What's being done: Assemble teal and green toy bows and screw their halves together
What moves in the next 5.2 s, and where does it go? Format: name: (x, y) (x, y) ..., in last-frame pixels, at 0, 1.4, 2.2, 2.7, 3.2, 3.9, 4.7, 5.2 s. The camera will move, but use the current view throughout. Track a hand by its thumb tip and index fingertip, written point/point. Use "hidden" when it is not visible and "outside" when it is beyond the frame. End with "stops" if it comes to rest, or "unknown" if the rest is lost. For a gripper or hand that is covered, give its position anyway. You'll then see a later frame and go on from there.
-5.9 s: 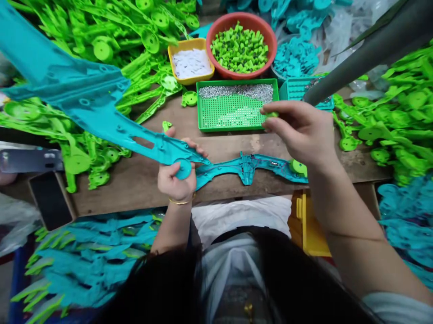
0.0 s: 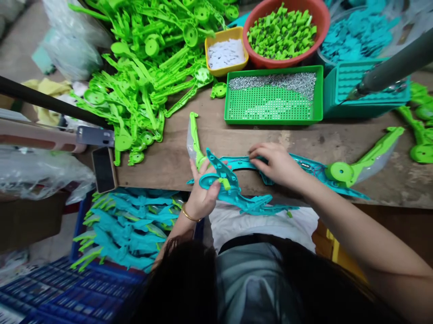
teal bow half with green limbs: (264, 169) (264, 169) (264, 169) (269, 162) (274, 173) (268, 168) (263, 167) (262, 167)
teal bow cover half: (256, 204) (239, 199) (310, 126) (285, 132) (289, 118) (287, 123) stops
small green peg: (289, 213) (331, 247) hidden hidden hidden hidden hidden hidden
small green peg: (225, 183) (182, 185) hidden hidden hidden hidden hidden hidden
left hand: (220, 180)/(232, 171) (204, 175)/(220, 182) (199, 159)/(196, 155) (201, 178)/(191, 172) (246, 190)/(244, 182) (316, 176)/(309, 175) (317, 186)/(314, 176) (317, 186)/(313, 175)
right hand: (252, 159)/(249, 160) (289, 214)/(278, 207) (347, 172)/(356, 140) (323, 159)/(331, 132) (321, 142)/(323, 123) (321, 169)/(318, 168) (317, 165)/(314, 165) (316, 164)/(311, 165)

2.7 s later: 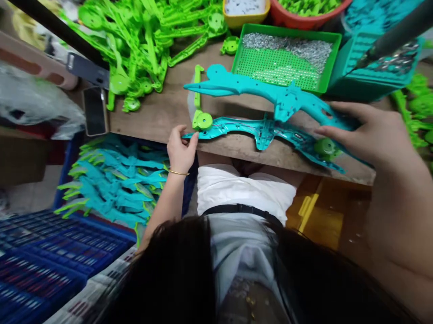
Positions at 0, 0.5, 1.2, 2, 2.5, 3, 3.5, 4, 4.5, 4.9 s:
teal bow half with green limbs: (265, 131) (268, 134) (262, 135) (258, 137) (257, 138) (254, 138) (256, 135) (261, 135) (261, 135) (262, 140)
teal bow cover half: (287, 101) (294, 88) (291, 93) (291, 93) (291, 93) (291, 93) (291, 93) (293, 90) (292, 111) (280, 124)
left hand: (196, 134)/(187, 128) (238, 146)/(238, 138) (305, 147)/(299, 147) (303, 157)/(303, 150) (303, 158)/(303, 149) (304, 156)/(302, 149) (310, 157)/(310, 138) (201, 125)/(196, 117) (195, 132)/(190, 130) (194, 134)/(194, 133)
right hand: (316, 129)/(330, 104) (318, 114)/(325, 95) (311, 141)/(308, 142) (308, 138)/(306, 139) (308, 137)/(302, 138) (309, 141)/(303, 142) (336, 130)/(332, 119) (329, 112)/(340, 89) (336, 137)/(339, 114) (322, 143)/(325, 124)

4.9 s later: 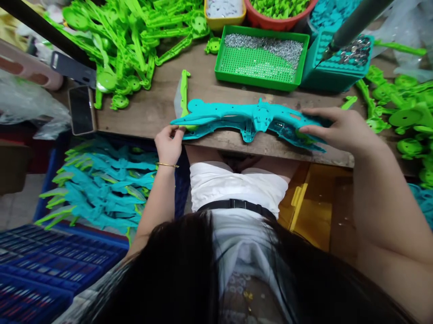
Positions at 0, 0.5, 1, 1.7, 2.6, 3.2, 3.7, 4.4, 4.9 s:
teal bow half with green limbs: (248, 131) (246, 132) (247, 132) (245, 131) (233, 130) (241, 131) (253, 119) (250, 115) (248, 118)
teal bow cover half: (262, 114) (252, 119) (250, 123) (247, 123) (249, 121) (257, 122) (269, 111) (277, 103) (279, 103)
left hand: (182, 127)/(182, 128) (180, 133)/(181, 130) (182, 140)/(180, 139) (176, 129)/(181, 136) (315, 128)/(294, 128) (331, 146)/(294, 139) (340, 137)/(296, 132) (349, 124)/(310, 122) (349, 112)/(341, 107)
right hand: (300, 128)/(301, 111) (290, 129)/(292, 112) (287, 132)/(288, 115) (282, 134)/(282, 117) (336, 123)/(341, 119) (353, 118)/(352, 111) (331, 155)/(331, 147) (349, 139)/(340, 140) (372, 127)/(341, 134)

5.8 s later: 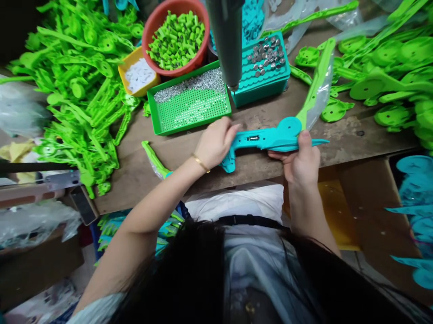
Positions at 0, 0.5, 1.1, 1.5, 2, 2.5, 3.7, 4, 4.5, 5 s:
teal bow half with green limbs: (227, 155) (226, 157) (238, 150) (243, 156) (237, 163) (225, 170) (218, 163) (219, 161) (225, 161) (223, 162)
teal bow cover half: (228, 149) (225, 150) (236, 144) (240, 151) (235, 157) (224, 165) (216, 159) (217, 156) (223, 156) (221, 157)
small teal battery cover: hidden hidden hidden hidden hidden hidden hidden outside (243, 138) (246, 140)
left hand: (237, 127)/(231, 133) (215, 144)/(208, 152) (211, 154)/(199, 158) (205, 161)/(197, 161) (202, 171)/(195, 170) (193, 177)/(188, 177) (188, 167)/(189, 171) stops
right hand: (303, 128)/(289, 133) (254, 147)/(248, 150) (193, 187)/(202, 185) (187, 197)/(197, 195) (173, 221)/(180, 216) (221, 158)/(228, 149) (227, 28)/(236, 32) (253, 10)/(251, 10) (237, 142)/(244, 142) (242, 145)/(241, 135)

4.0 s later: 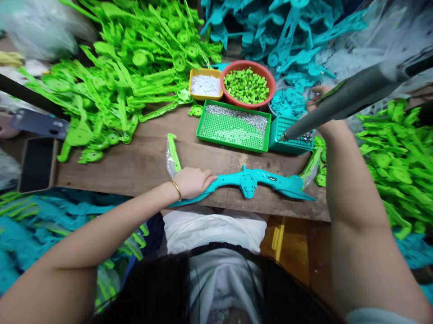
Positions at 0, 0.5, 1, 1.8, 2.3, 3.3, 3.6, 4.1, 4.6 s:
teal bow half with green limbs: (247, 184) (248, 186) (247, 186) (260, 190) (248, 182) (241, 178) (242, 178) (243, 171) (242, 168)
teal bow cover half: (247, 180) (248, 182) (247, 182) (260, 185) (248, 178) (241, 175) (241, 175) (242, 168) (242, 164)
small teal battery cover: (311, 95) (272, 175) (270, 177) hidden hidden hidden hidden hidden hidden
gray electric screwdriver: (348, 97) (348, 97) (348, 97) (325, 104) (230, 95) (194, 84) (184, 85) (204, 80) (236, 96)
left hand: (216, 178)/(207, 180) (216, 179)/(205, 180) (214, 180)/(203, 180) (204, 152)/(196, 147) (191, 137)/(188, 132) (192, 138)/(191, 135) (193, 137)/(192, 135) (189, 134)/(187, 131) (186, 133)/(182, 131)
right hand: (306, 108)/(304, 106) (270, 177)/(268, 178) (269, 180)/(264, 171) (288, 114)/(311, 84) (212, 95)/(216, 90) (180, 91)/(193, 81) (176, 93)/(187, 86) (197, 85)/(208, 81) (221, 103)/(230, 95)

